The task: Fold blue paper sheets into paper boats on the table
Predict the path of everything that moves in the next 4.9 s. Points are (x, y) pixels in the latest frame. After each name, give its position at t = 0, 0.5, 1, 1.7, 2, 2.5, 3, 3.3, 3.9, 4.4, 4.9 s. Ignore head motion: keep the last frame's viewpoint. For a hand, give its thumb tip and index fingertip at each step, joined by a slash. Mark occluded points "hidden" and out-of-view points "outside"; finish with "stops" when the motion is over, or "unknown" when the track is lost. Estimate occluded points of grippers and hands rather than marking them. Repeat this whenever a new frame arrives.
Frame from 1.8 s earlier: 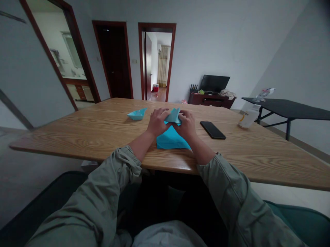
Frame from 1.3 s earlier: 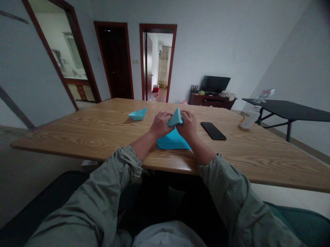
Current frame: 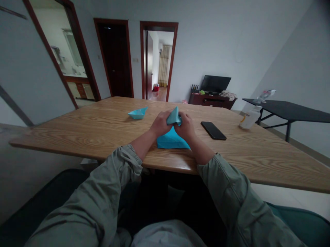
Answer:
left hand: (172, 122)/(176, 110) (172, 121)/(174, 113) (174, 120)/(176, 117) (174, 120)/(178, 111) (173, 120)/(178, 110) (174, 117)/(174, 115) (173, 120)/(172, 119) (175, 121)/(170, 120) (168, 120)/(168, 119) (162, 118)/(167, 117) (162, 117)/(166, 116)
right hand: (176, 124)/(174, 114) (175, 123)/(174, 118) (180, 118)/(181, 116) (179, 120)/(176, 113) (178, 120)/(174, 111) (179, 117)/(177, 114) (180, 118)/(181, 112) (178, 117)/(180, 111) (176, 121)/(173, 122) (182, 119)/(179, 119) (181, 120)/(179, 119)

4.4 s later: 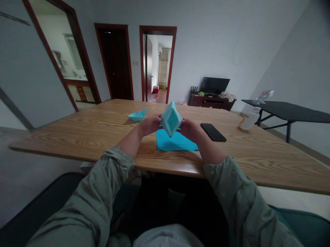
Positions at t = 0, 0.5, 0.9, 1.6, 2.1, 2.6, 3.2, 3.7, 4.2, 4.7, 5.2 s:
light blue paper boat: (171, 119) (170, 119) (170, 117) (173, 120) (170, 121) (171, 117) (169, 119) (171, 118) (170, 126) (171, 135) (171, 134)
left hand: (162, 120)/(167, 119) (162, 119)/(166, 118) (164, 121)/(164, 121) (163, 120)/(165, 112) (166, 117)/(165, 113) (166, 113)/(164, 113) (166, 115)/(163, 114) (165, 117)/(166, 109) (170, 123)/(170, 115) (164, 129)/(164, 127) (161, 130)/(159, 131)
right hand: (181, 122)/(178, 121) (180, 122)/(178, 121) (177, 121)/(178, 122) (177, 123)/(178, 123) (177, 125)/(175, 121) (170, 124)/(178, 108) (173, 121)/(174, 120) (178, 119)/(178, 118) (173, 123)/(171, 122) (179, 131)/(178, 131) (182, 131)/(182, 134)

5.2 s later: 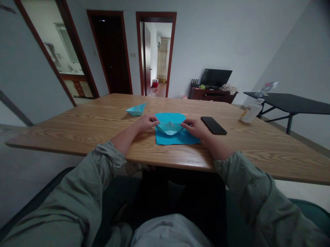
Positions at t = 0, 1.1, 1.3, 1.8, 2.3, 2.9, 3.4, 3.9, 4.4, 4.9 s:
light blue paper boat: (170, 128) (166, 124) (168, 117) (173, 111) (172, 113) (172, 108) (170, 109) (171, 108) (172, 110) (171, 112)
left hand: (160, 123)/(158, 124) (161, 121)/(160, 120) (162, 116)/(160, 106) (166, 115)/(166, 106) (161, 115)/(162, 110) (163, 113)/(165, 106) (164, 112)/(165, 106) (165, 113)/(164, 111) (164, 115)/(163, 115) (163, 116)/(163, 116)
right hand: (182, 124)/(181, 127) (172, 132)/(171, 129) (174, 123)/(174, 126) (180, 116)/(176, 116) (181, 115)/(178, 117) (180, 115)/(176, 117) (180, 118)/(174, 117) (179, 118)/(176, 118) (181, 117)/(179, 121) (181, 118)/(179, 122)

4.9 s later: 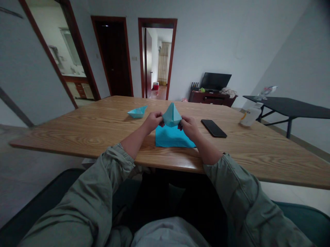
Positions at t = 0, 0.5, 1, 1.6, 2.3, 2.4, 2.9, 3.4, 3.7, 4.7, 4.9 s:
light blue paper boat: (172, 116) (171, 118) (169, 128) (168, 132) (169, 132) (166, 133) (164, 132) (161, 132) (158, 132) (155, 132) (156, 122)
left hand: (163, 120)/(163, 120) (164, 121)/(165, 122) (159, 128)/(162, 130) (159, 131)/(162, 136) (160, 128)/(165, 130) (161, 126)/(165, 126) (160, 134)/(156, 134) (157, 132)/(160, 132) (154, 133)/(159, 132) (157, 129)/(159, 129) unknown
right hand: (181, 122)/(179, 125) (179, 124)/(177, 126) (178, 131)/(173, 134) (177, 136)/(172, 138) (175, 138)/(171, 137) (175, 138)/(170, 137) (173, 142)/(169, 140) (169, 143)/(165, 139) (166, 141)/(162, 140) (166, 137)/(166, 141) (166, 124)/(164, 124)

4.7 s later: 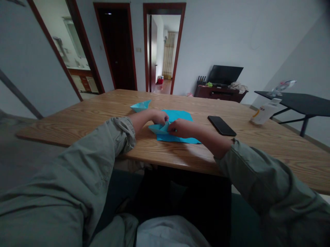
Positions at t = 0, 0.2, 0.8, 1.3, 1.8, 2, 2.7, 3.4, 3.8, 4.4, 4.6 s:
light blue paper boat: (160, 128) (162, 116) (174, 102) (176, 105) (178, 105) (177, 105) (178, 106) stops
right hand: (173, 133)/(172, 137) (173, 119)/(171, 119) (180, 110)/(181, 98) (177, 114)/(180, 97) (179, 111)/(183, 99) (178, 111)/(180, 100) (179, 112)/(184, 100) (180, 111)/(187, 97) (180, 111)/(182, 103) (181, 112)/(183, 111) (180, 113)/(182, 114)

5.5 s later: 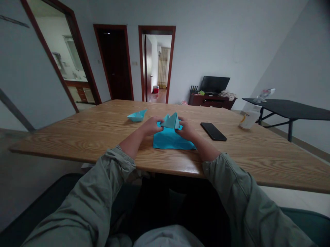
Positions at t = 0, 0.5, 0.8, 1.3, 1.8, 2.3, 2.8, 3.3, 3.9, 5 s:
light blue paper boat: (171, 121) (168, 122) (136, 101) (121, 120) stops
blue paper sheet: (172, 137) (172, 137) (172, 137) (172, 137) (172, 137) (172, 137) (172, 137) (176, 134) (173, 129) (172, 136)
left hand: (162, 128)/(164, 127) (159, 127)/(162, 127) (135, 112)/(135, 110) (113, 109)/(111, 105) (123, 122)/(120, 119) (116, 111)/(113, 104) (160, 136)/(162, 129) (163, 134)/(163, 131) (159, 124)/(157, 118) (168, 136)/(170, 131)
right hand: (176, 130)/(172, 127) (177, 128)/(173, 121) (178, 127)/(177, 121) (179, 131)/(179, 126) (180, 132)/(180, 127) (182, 127)/(183, 124) (189, 122)/(190, 122) (186, 128)/(186, 127) (185, 126)/(182, 122) (174, 134)/(172, 130)

